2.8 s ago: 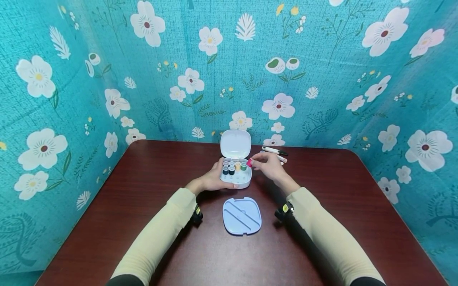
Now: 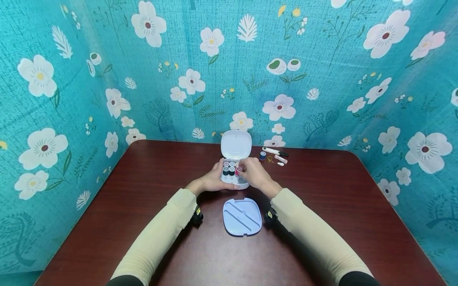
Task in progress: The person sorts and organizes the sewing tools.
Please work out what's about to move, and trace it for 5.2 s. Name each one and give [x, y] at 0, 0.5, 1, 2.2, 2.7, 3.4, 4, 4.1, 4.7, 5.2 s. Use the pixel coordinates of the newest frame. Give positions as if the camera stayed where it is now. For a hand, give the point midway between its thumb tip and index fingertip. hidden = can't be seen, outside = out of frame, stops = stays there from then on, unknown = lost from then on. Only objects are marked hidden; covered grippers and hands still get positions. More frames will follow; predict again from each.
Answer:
right hand: [242, 170] [242, 171] [241, 172] [247, 168] [253, 169] [264, 162] [271, 155] [271, 154] [269, 153] [267, 154]

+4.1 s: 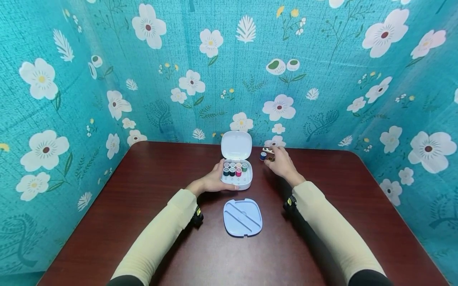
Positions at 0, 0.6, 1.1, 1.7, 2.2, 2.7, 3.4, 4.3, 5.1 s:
blue thread spool: [263, 156] [263, 156] [263, 156] [259, 159] [257, 163] [254, 164] [250, 164] [246, 167] [245, 169]
right hand: [271, 154] [269, 153] [267, 154] [263, 159] [261, 161] [259, 160] [255, 160] [251, 165] [249, 167]

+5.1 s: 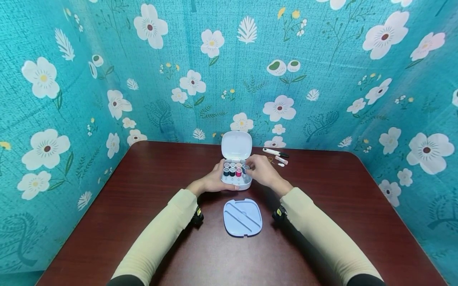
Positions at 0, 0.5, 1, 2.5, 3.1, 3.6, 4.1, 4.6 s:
right hand: [249, 168] [248, 169] [247, 170] [247, 171] [244, 178] [246, 183] [243, 192] [241, 200]

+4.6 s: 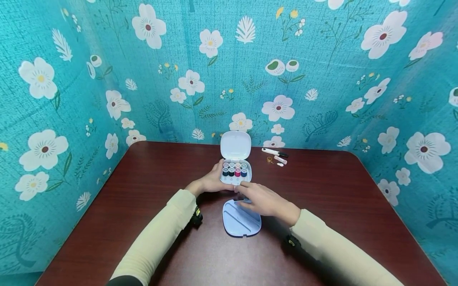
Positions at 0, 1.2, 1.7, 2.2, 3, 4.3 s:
light blue divider tray: [242, 218] [242, 218] [242, 218] [242, 217] [241, 208] [240, 189]
right hand: [239, 200] [238, 214] [238, 214] [238, 213] [238, 203] [237, 185]

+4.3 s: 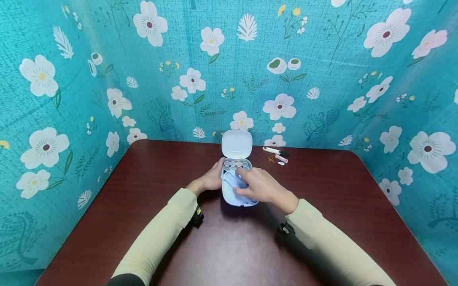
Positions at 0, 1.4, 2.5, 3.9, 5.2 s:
light blue divider tray: [240, 188] [247, 180] [245, 168] [237, 166] [236, 168]
right hand: [238, 184] [245, 175] [245, 164] [237, 161] [235, 165]

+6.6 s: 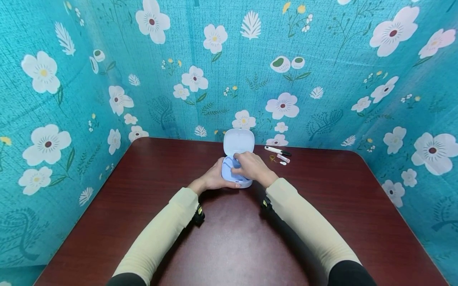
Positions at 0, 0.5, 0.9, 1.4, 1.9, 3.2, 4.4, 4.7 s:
right hand: [238, 167] [236, 166] [237, 168] [239, 169] [247, 171] [261, 173] [285, 159] [290, 157]

